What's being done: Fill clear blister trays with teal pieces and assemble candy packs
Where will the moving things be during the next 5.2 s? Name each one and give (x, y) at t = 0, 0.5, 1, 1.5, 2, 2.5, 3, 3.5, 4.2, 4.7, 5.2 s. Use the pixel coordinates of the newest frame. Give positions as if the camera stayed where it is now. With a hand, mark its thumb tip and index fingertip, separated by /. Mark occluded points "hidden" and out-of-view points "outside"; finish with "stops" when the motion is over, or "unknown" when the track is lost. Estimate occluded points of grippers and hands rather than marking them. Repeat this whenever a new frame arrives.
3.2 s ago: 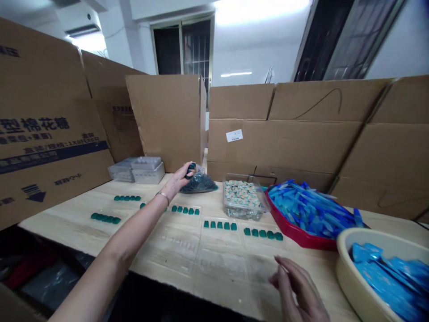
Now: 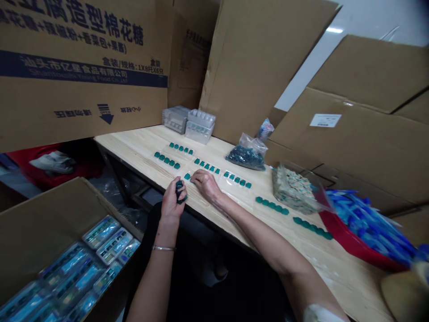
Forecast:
handful of teal pieces: (180, 190) (187, 192) (195, 195) (192, 190) (200, 188) (193, 190) (189, 190) (177, 193) (189, 194) (190, 193) hidden

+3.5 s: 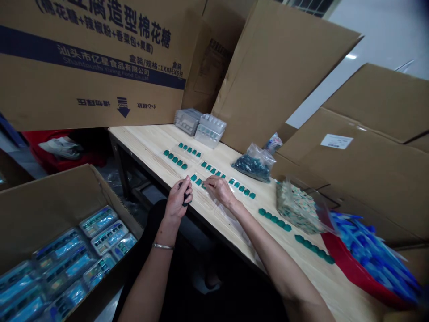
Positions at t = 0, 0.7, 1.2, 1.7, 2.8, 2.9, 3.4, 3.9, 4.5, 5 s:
handful of teal pieces: (184, 192) (196, 194) (197, 194) hidden (205, 194) (204, 194) (214, 198) stops
small teal piece: hidden hidden hidden (202, 194) (215, 190) (215, 190) (235, 184) (226, 188) (225, 193) (226, 193)
right hand: (202, 186)/(199, 186) (203, 203)/(202, 200) (207, 200)/(204, 196) (207, 197)/(204, 192) (219, 191)/(216, 187) (218, 191)/(216, 187) (241, 189)/(240, 180) (231, 194)/(226, 188) (231, 197)/(223, 192) (231, 197)/(224, 191)

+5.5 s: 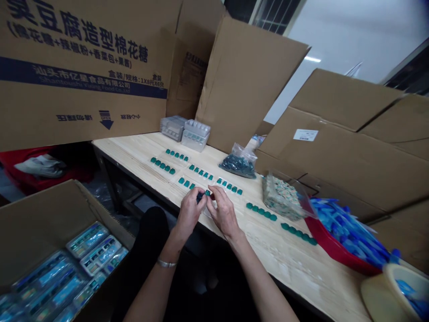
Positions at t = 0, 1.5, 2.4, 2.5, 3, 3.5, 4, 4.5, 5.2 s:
handful of teal pieces: (200, 197) (182, 191) (193, 202) (193, 202) (196, 205) (196, 200) (186, 197) (186, 198) (196, 201)
small teal piece: (208, 192) (198, 190) hidden hidden hidden hidden (198, 190) stops
left hand: (206, 196)/(207, 193) (184, 183)/(188, 182) (200, 191)/(201, 192) (201, 191)/(201, 192) (203, 192)/(204, 193) (205, 191)/(205, 194) (190, 185)/(192, 187) (190, 184)/(191, 187) (205, 190)/(205, 191)
right hand: (211, 199)/(207, 186) (198, 192)/(194, 193) (205, 191)/(205, 185) (206, 192)/(207, 184) (208, 193)/(207, 186) (207, 195)/(204, 190) (206, 192)/(202, 191) (206, 192)/(202, 191) (209, 190)/(206, 187)

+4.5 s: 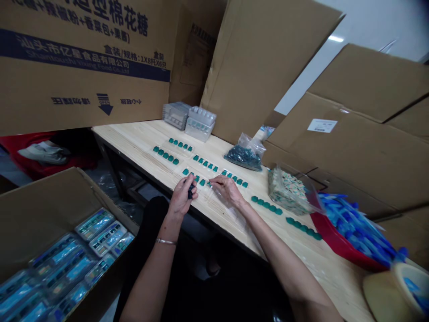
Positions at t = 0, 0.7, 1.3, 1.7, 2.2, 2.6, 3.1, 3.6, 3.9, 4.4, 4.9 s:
handful of teal pieces: (190, 190) (200, 194) (195, 191) (187, 187) (200, 190) (201, 189) (188, 186) (191, 189) (199, 190) (207, 200) (208, 196)
left hand: (194, 176)/(196, 178) (210, 182)/(210, 183) (205, 182)/(205, 181) (198, 180)/(198, 180) (208, 188)/(209, 185) (211, 187)/(213, 181) (198, 181)/(198, 180) (194, 175)/(199, 177) (196, 175)/(208, 177) (215, 184)/(218, 180) (218, 187)/(220, 185)
right hand: (210, 184)/(206, 183) (214, 182)/(211, 179) (211, 185)/(209, 184) (208, 191)/(205, 187) (211, 186)/(207, 188) (213, 183)/(212, 181) (211, 183)/(208, 181) (208, 189)/(205, 189) (209, 186)/(206, 183) (223, 182)/(221, 179) (227, 184)/(223, 182)

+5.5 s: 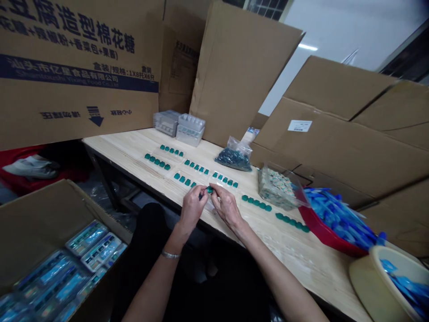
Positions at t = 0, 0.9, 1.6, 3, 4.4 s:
handful of teal pieces: (200, 196) (189, 192) (200, 201) (203, 197) hidden
left hand: (207, 192)/(208, 189) (200, 189)/(198, 189) (199, 183)/(209, 186) (209, 192)/(211, 194) (211, 194)/(211, 192)
right hand: (214, 194)/(207, 184) (214, 195)/(210, 192) (206, 200)/(200, 195) (217, 191)/(212, 195) (217, 194)/(212, 191)

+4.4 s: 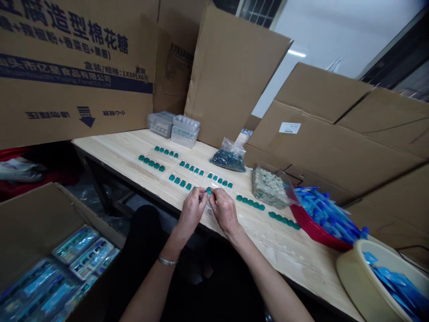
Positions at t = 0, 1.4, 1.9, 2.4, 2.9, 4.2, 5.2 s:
handful of teal pieces: hidden (195, 199) (199, 204) (202, 200) (204, 201) (206, 201) hidden
small teal piece: hidden hidden hidden (213, 192) (217, 195) (217, 196) (216, 200)
left hand: (206, 194)/(206, 192) (197, 185)/(203, 187) (200, 185)/(210, 186) (214, 194)/(213, 191) (216, 196)/(216, 193) (214, 200)/(214, 196) (204, 197)/(203, 198)
right hand: (212, 195)/(207, 192) (211, 200)/(208, 198) (205, 197)/(201, 197) (218, 193)/(214, 195) (220, 197)/(217, 200) (220, 197)/(219, 194) (217, 201)/(212, 201)

